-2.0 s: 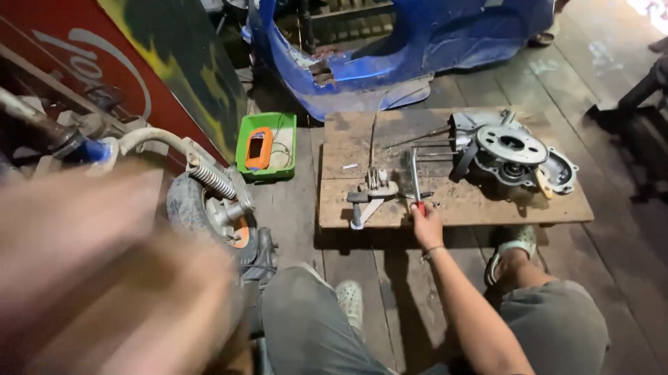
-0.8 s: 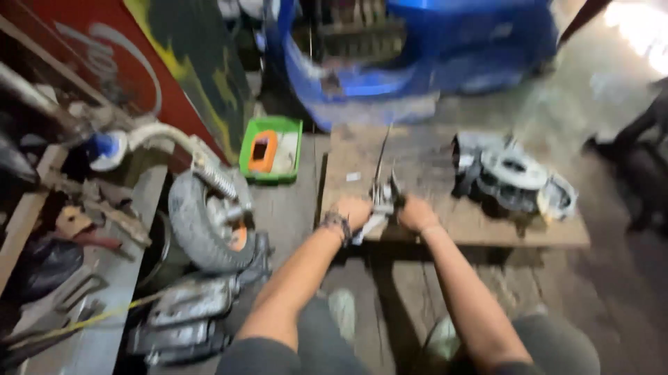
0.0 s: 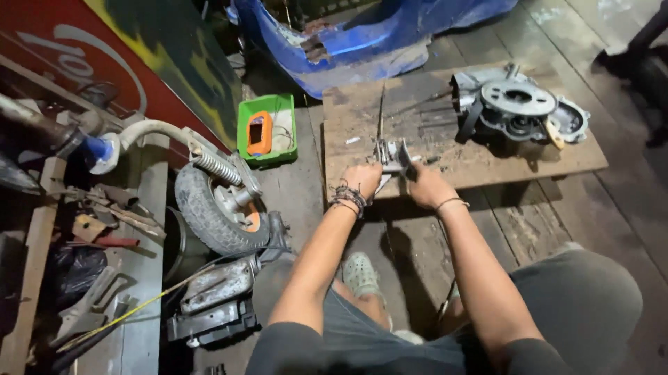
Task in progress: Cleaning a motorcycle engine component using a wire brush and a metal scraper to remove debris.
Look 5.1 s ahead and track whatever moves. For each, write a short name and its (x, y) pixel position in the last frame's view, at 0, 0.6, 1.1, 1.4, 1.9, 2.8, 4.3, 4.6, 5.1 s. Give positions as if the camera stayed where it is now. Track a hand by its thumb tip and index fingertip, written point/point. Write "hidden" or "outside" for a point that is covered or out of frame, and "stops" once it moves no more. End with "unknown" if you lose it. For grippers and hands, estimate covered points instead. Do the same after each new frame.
wire brush with red handle: (405, 159) (441, 124) (389, 169) (438, 137) (431, 168) (396, 172) (414, 152) (371, 165) (360, 159)
metal pedal assembly with long rod: (385, 164) (379, 158) (385, 173) (385, 170) (387, 166) (387, 175) (371, 164) (368, 172) (362, 169)
left hand: (374, 173)/(372, 175) (366, 179)/(363, 172) (362, 170)/(364, 168) (358, 176)/(354, 164) (361, 183)/(353, 187) (362, 184)/(355, 187) (366, 184)/(355, 178) (369, 193)/(358, 192) (363, 192)/(355, 193)
right hand: (411, 177)/(410, 164) (437, 156)/(449, 129) (412, 179)/(418, 175) (446, 158)/(452, 168) (451, 184)/(460, 189) (415, 185)/(426, 190) (425, 187)/(427, 166) (393, 192)/(384, 172) (380, 181)/(370, 164)

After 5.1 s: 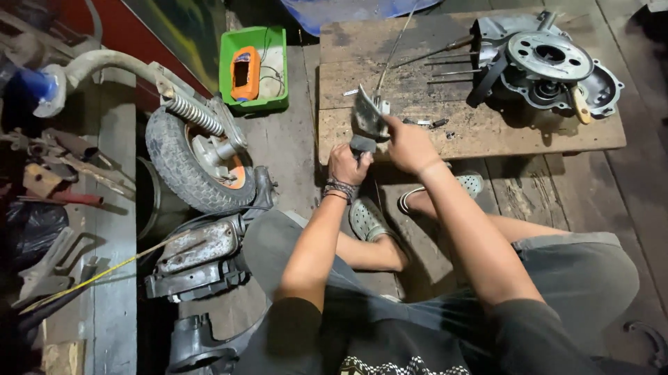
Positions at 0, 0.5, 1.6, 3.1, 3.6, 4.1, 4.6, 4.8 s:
wire brush with red handle: (374, 112) (368, 111) (370, 109) (387, 115) (373, 112) (378, 109) (377, 119) (375, 120)
left hand: (373, 153)/(363, 152) (359, 145)/(352, 141) (363, 146)/(361, 146) (368, 146)/(362, 141) (368, 158)/(362, 152) (376, 158)/(368, 153) (373, 162)/(366, 155) (370, 161)/(363, 157)
right hand: (394, 141)/(384, 120) (388, 142)/(386, 118) (381, 149)/(377, 121) (399, 160)/(395, 134) (381, 161)/(380, 130) (385, 153)/(385, 123) (382, 162)/(384, 133) (380, 165)/(381, 134)

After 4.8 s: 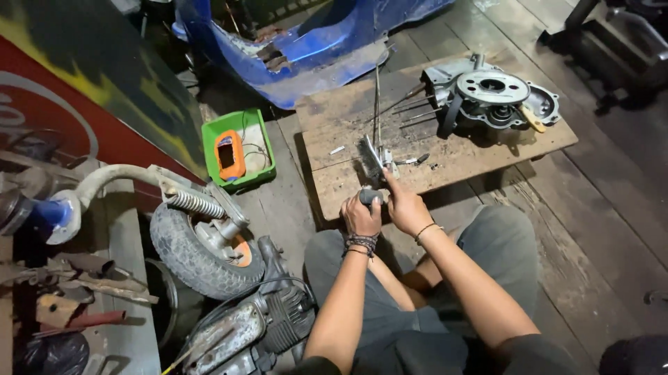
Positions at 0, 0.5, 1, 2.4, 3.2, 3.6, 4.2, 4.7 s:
wire brush with red handle: (376, 160) (382, 159) (378, 150) (386, 164) (378, 151) (384, 154) (379, 151) (423, 161)
right hand: (392, 198)/(384, 171) (399, 196)/(389, 168) (393, 184)/(385, 160) (402, 201)/(392, 175) (396, 188)/(386, 163) (399, 193)/(390, 167) (399, 195)/(389, 167) (431, 201)/(427, 173)

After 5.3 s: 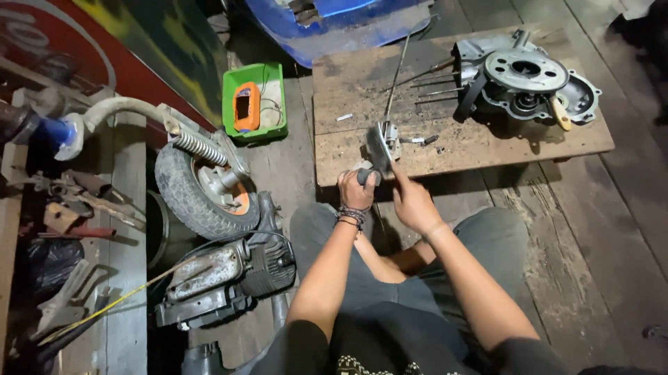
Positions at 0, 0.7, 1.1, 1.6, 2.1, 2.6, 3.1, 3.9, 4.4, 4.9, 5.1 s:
wire brush with red handle: (385, 152) (465, 156) (470, 162) (459, 103) (419, 186) (411, 158) (421, 128) (433, 130) (401, 152) (419, 134) (387, 145)
metal pedal assembly with long rod: (382, 149) (383, 142) (390, 148) (389, 145) (380, 136) (377, 147) (382, 148) (387, 148) (383, 154) (378, 154) (376, 151)
left hand: (377, 171)/(372, 177) (359, 148)/(360, 165) (372, 154)/(372, 167) (371, 156)/(370, 170) (360, 143)/(361, 156) (358, 145)/(351, 157) (365, 159)/(366, 173) (368, 162)/(366, 180) (369, 169)/(361, 178) (362, 163)/(359, 178) (359, 159)/(361, 172)
right hand: (397, 190)/(392, 161) (459, 188)/(463, 174) (464, 194)/(465, 185) (441, 148)/(444, 146) (417, 210)/(419, 215) (417, 178)/(416, 184) (419, 156)/(415, 161) (426, 158)/(430, 160) (415, 168)/(419, 169) (415, 160)/(418, 164) (408, 163)/(411, 165)

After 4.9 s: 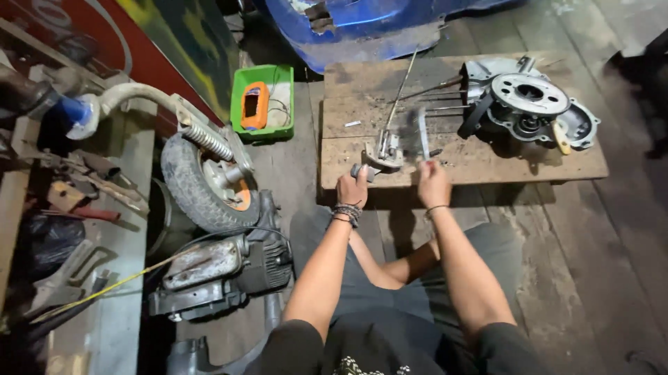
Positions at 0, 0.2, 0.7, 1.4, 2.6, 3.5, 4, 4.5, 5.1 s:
wire brush with red handle: (424, 140) (392, 149) (428, 149) (428, 141) (427, 144) (403, 138) (401, 135) (430, 127) (413, 134)

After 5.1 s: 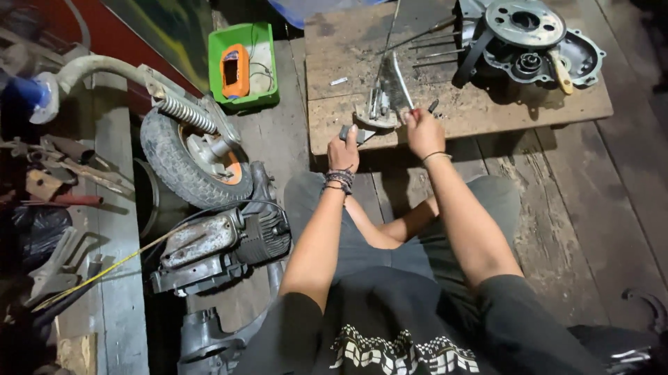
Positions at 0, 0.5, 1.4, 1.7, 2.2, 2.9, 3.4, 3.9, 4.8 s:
wire brush with red handle: (402, 86) (395, 103) (379, 108) (386, 98) (375, 91) (372, 94) (379, 92) (376, 102) (370, 81)
left hand: (354, 124)/(357, 138) (357, 126)/(358, 141) (366, 139)/(360, 146) (371, 133)/(365, 139) (377, 145)/(368, 146) (376, 145)/(367, 146) (376, 139)/(369, 145) stops
right hand: (404, 116)/(410, 120) (404, 134)/(411, 140) (391, 150)/(388, 130) (395, 140)/(398, 117) (398, 128)/(400, 100) (382, 142)/(378, 112) (387, 142)/(386, 115) (388, 149)/(384, 120) (382, 125)/(377, 97)

